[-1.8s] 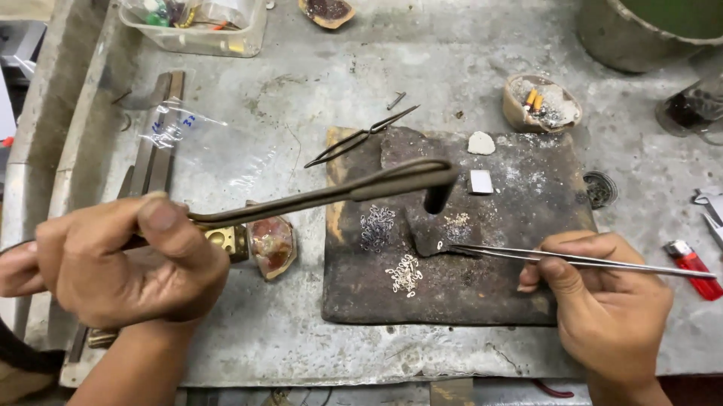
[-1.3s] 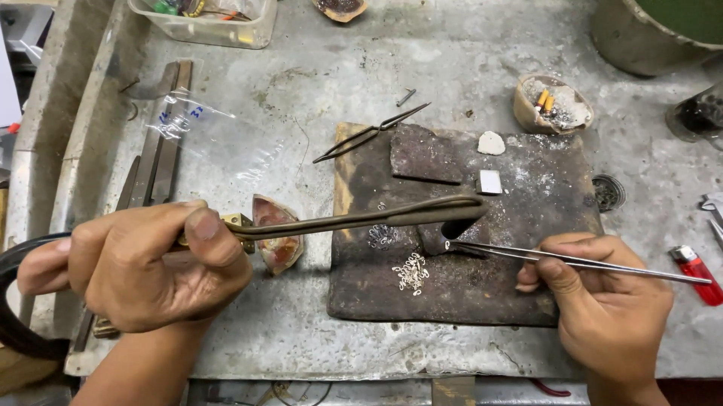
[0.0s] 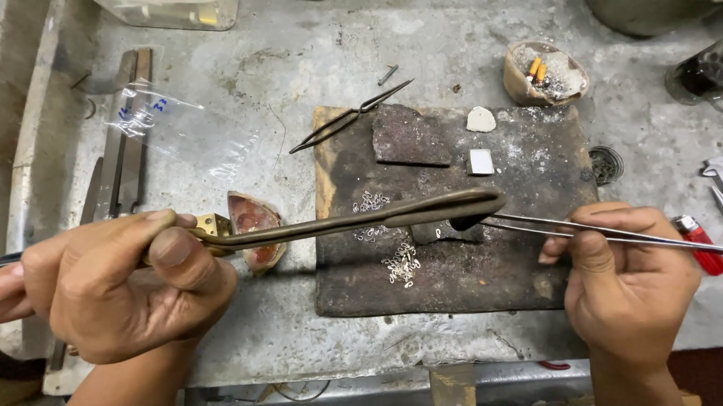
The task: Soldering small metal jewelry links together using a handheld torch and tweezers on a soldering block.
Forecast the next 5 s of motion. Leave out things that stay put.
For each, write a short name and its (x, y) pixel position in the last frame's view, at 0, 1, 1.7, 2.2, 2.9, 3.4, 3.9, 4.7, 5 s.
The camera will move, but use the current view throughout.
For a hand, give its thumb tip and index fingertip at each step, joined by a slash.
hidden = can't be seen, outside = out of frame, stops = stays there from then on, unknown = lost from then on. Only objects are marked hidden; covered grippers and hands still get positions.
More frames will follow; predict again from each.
brass soldering torch: (299, 231) (314, 231) (326, 239) (330, 240) (329, 240) (317, 232) (321, 227) (336, 243) (337, 244)
long steel tweezers: (599, 233) (589, 236) (590, 239) (595, 237) (600, 248) (590, 252) (591, 254) (604, 246) (602, 247)
left hand: (161, 221)/(169, 218) (193, 231)/(188, 217) (209, 242)/(194, 221) (227, 251)/(204, 228) (227, 242)/(206, 224) (195, 226)/(183, 225) (190, 216)/(201, 231) (240, 241)/(225, 231) (242, 243)/(220, 233)
right hand: (584, 232)/(597, 229) (557, 230)/(566, 231) (561, 237)/(571, 232) (601, 237)/(601, 229) (608, 247)/(603, 243) (586, 251)/(586, 246) (582, 252)/(580, 247) (592, 242)/(600, 241) (581, 243)/(591, 239)

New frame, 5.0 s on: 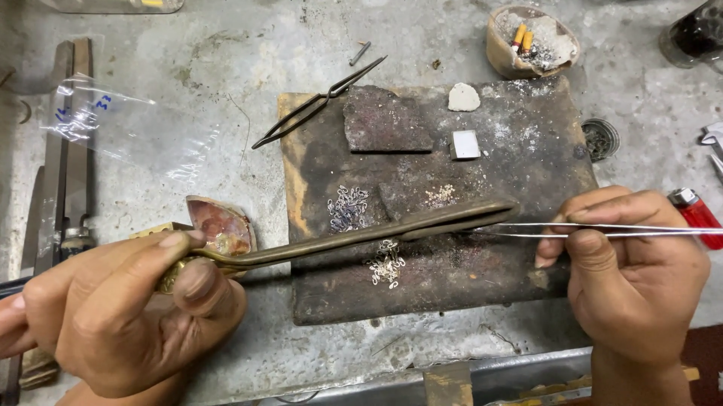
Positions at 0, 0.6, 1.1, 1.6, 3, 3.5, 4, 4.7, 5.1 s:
left hand: (194, 256)/(168, 246) (191, 259)/(167, 248) (194, 258)/(166, 247) (189, 255)/(163, 241) (186, 258)/(166, 240) (164, 259)/(152, 244) (182, 253)/(156, 247) (180, 264)/(160, 245) (176, 259)/(159, 243)

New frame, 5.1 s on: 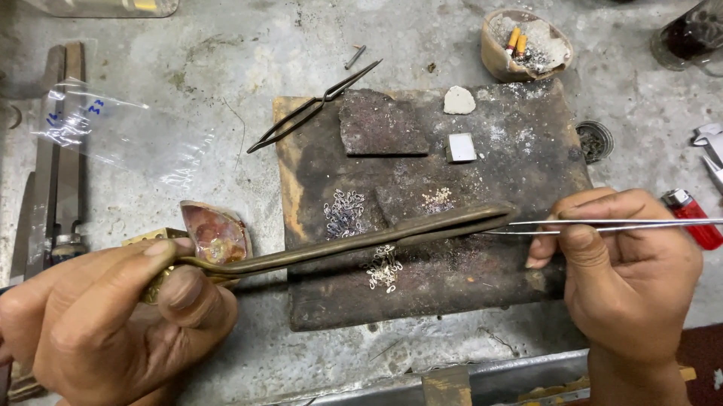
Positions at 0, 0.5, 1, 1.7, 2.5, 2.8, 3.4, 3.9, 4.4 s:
brass soldering torch: (298, 255) (300, 255) (301, 254) (300, 254) (290, 251) (279, 255) (268, 255) (241, 239) (244, 234)
long steel tweezers: (599, 226) (601, 225) (600, 225) (600, 227) (597, 224) (599, 224) (614, 207) (624, 114) (603, 117)
left hand: (169, 266)/(152, 250) (177, 268)/(152, 251) (175, 269)/(155, 250) (172, 264)/(154, 246) (163, 253)/(148, 244) (136, 265)/(111, 251) (108, 267)/(85, 245) (70, 246)/(69, 228) (87, 234)/(80, 227)
right hand: (570, 220)/(580, 221) (572, 220)/(579, 221) (569, 222)/(580, 222) (571, 222)/(580, 222) (569, 221)/(577, 222) (567, 219)/(576, 222) (594, 203)/(595, 211) (574, 109)/(575, 125) (552, 120)/(556, 125)

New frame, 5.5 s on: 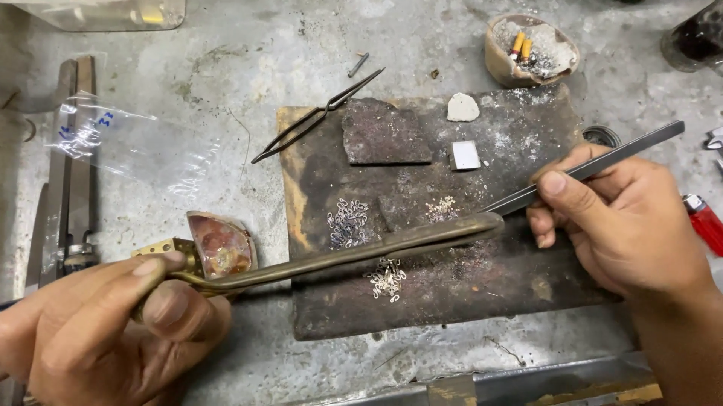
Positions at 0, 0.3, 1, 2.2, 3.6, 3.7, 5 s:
brass soldering torch: (291, 268) (289, 268) (288, 271) (286, 263) (281, 267) (273, 265) (235, 238)
long steel tweezers: (574, 175) (575, 175) (573, 175) (570, 174) (567, 174) (570, 173) (621, 158)
left hand: (148, 281)/(136, 269) (164, 268)/(148, 263) (156, 270)/(146, 263) (154, 290)/(125, 262) (146, 296)/(116, 274) (125, 291)/(111, 266) (76, 248)/(61, 242)
right hand: (547, 179)/(541, 187) (546, 180)/(549, 186) (544, 179)/(549, 184) (542, 181)/(536, 186) (543, 179)/(541, 185) (547, 174)/(545, 185) (584, 146)/(595, 159)

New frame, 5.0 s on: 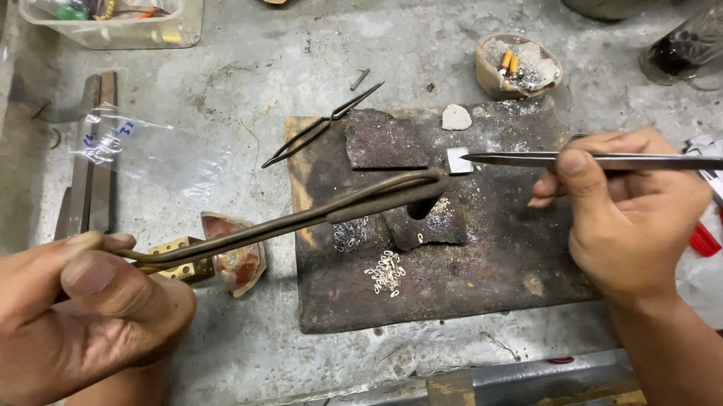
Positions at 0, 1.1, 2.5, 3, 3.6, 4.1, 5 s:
brass soldering torch: (246, 236) (264, 261) stops
long steel tweezers: (596, 161) (467, 306) stops
left hand: (107, 240)/(91, 237) (122, 264)/(119, 248) (118, 271)/(118, 255) (108, 276)/(109, 259) (109, 272)/(111, 258) (107, 275)/(114, 263) (116, 272)/(113, 261)
right hand: (563, 151)/(574, 162) (486, 340)/(494, 338) (482, 344)/(491, 334) (487, 345)/(487, 334) stops

